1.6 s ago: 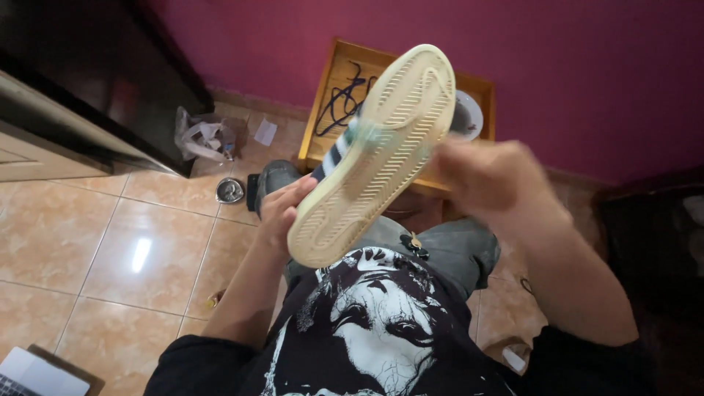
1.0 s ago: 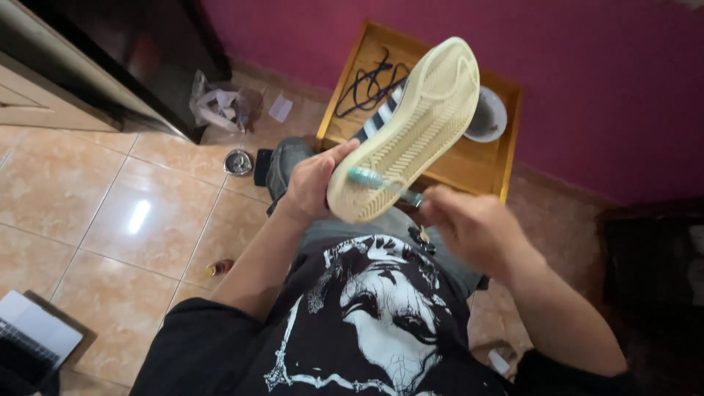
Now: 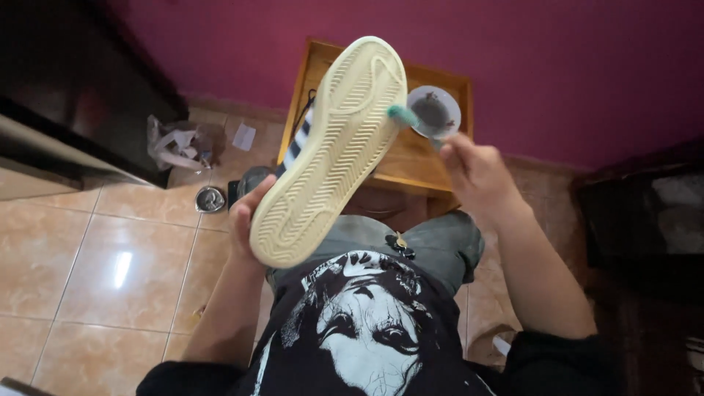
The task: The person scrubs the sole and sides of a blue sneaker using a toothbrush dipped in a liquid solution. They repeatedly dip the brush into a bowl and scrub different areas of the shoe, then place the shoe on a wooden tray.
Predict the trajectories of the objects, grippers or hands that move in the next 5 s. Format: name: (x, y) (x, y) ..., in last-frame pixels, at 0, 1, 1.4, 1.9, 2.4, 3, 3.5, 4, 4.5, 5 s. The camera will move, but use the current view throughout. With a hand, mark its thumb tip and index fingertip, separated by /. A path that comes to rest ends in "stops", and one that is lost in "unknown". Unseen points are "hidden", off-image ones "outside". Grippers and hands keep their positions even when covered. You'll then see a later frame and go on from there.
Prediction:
navy sneaker with white stripes: (328, 152) (347, 159) (349, 163) (337, 132) (308, 115) (322, 112) stops
teal toothbrush: (425, 132) (488, 81) (451, 79) (407, 134) (438, 135) (445, 140) (422, 147) (446, 139) (473, 136) (429, 139)
left hand: (248, 198)/(271, 167) (268, 254)/(287, 235) (285, 250)/(285, 269) (275, 240)/(271, 247) (307, 147)/(318, 127) (346, 152)/(359, 117) (222, 173)/(286, 109) (350, 148)/(338, 142) (301, 138)/(350, 116) (305, 151)/(350, 118)
right hand: (446, 153)/(440, 161) (509, 120)/(492, 94) (468, 128)/(459, 95) (426, 155)/(411, 134) (444, 160)/(427, 157) (448, 159)/(431, 155) (426, 164)/(408, 166) (443, 164)/(433, 150) (457, 163)/(452, 147) (422, 174)/(414, 152)

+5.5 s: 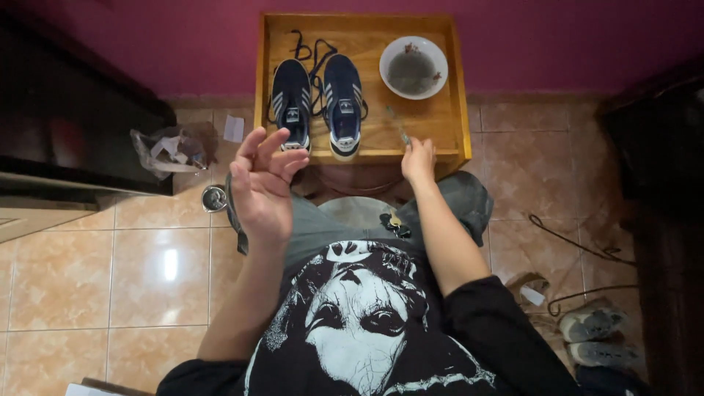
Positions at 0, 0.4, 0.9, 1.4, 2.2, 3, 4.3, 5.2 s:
navy sneaker with white stripes: (343, 107) (343, 107) (343, 107) (343, 107) (343, 107) (343, 107) (343, 107) (350, 69)
teal toothbrush: (400, 131) (395, 128) hidden hidden (400, 152) stops
left hand: (231, 164)/(260, 129) (221, 161)/(254, 128) (195, 193)/(246, 120) (178, 235)/(238, 133) (190, 249)/(268, 141) (355, 157)/(320, 93) (329, 176)/(327, 166) (338, 154)/(331, 139)
right hand: (408, 145)/(409, 139) (401, 143)/(409, 135) (425, 121)/(349, 95) (420, 132)/(327, 105) (284, 201)/(279, 110) (359, 102)/(321, 76) (329, 161)/(371, 130) (354, 97)/(395, 63)

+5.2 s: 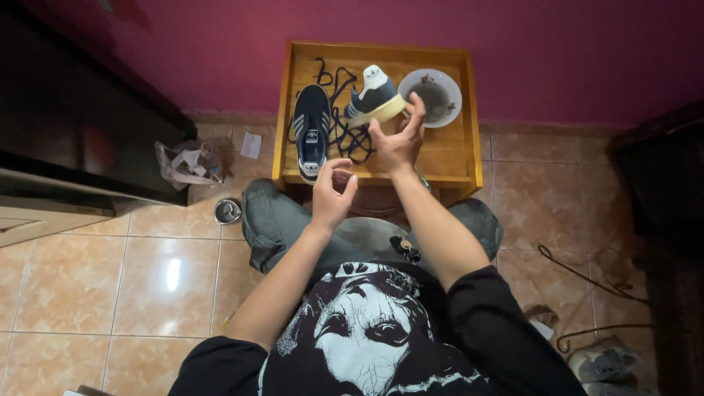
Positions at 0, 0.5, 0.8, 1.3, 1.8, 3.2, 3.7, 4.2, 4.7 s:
navy sneaker with white stripes: (374, 99) (357, 115) (349, 116) (346, 107) (344, 111) (342, 98) stops
teal toothbrush: (424, 181) (417, 167) (415, 161) (411, 153) (431, 143) (439, 114) (466, 77) (466, 110) (470, 106)
left hand: (356, 177)/(350, 162) (350, 157)/(371, 105) (354, 147)/(357, 94) (352, 132)/(334, 69) (347, 133)/(335, 76) (343, 132)/(340, 74) stops
right hand: (374, 123)/(415, 95) (366, 137)/(386, 95) (362, 143)/(391, 78) (411, 170)/(417, 159) (435, 163)/(434, 149) (446, 129)/(442, 120) (477, 109)/(477, 86) (480, 141)/(480, 122) (482, 139)/(482, 119)

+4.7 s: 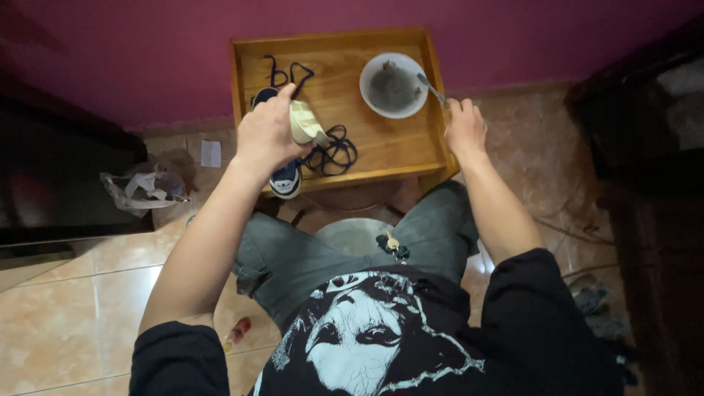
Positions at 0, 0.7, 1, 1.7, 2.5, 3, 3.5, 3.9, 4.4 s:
teal toothbrush: (437, 93) (438, 144) (424, 156) (439, 139) (429, 110) (427, 99) (422, 103) (439, 86) (431, 86)
left hand: (308, 150)/(291, 85) (307, 157)/(289, 97) (309, 157)/(294, 97) (312, 158)/(296, 95) (315, 160)/(301, 96) (312, 160)/(302, 93) (318, 157)/(303, 92) (315, 161)/(301, 98) (315, 164)/(306, 100)
right hand: (453, 123)/(450, 102) (434, 176)/(440, 157) (425, 182)/(426, 165) (438, 168)/(442, 150) (433, 133)/(433, 119) (433, 123)/(435, 114) (428, 131)/(426, 122) (437, 121)/(430, 116) (427, 125)/(426, 123)

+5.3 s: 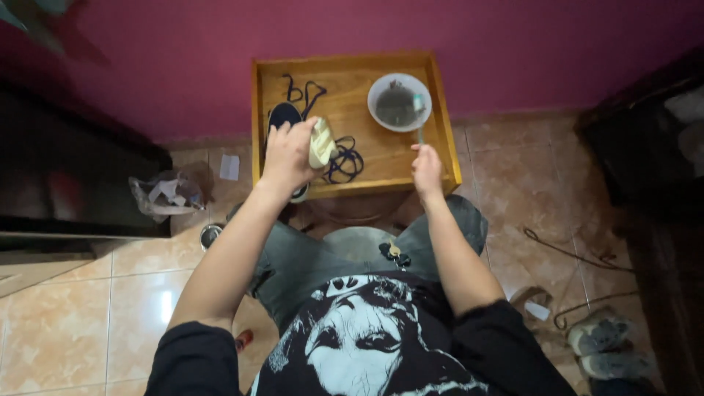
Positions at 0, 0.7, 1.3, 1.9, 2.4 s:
navy sneaker with white stripes: (319, 144) (319, 145) (289, 145) (279, 150) (282, 155)
teal toothbrush: (419, 123) (423, 118) (419, 135) (378, 139) (371, 148)
left hand: (319, 171)/(314, 119) (319, 207)/(270, 154) (299, 232)/(192, 201) (298, 236)/(188, 222) (297, 234)/(189, 222)
right hand: (429, 145)/(414, 148) (426, 124)/(418, 129) (430, 177)/(423, 158) (400, 186)/(393, 168) (399, 191)/(390, 168)

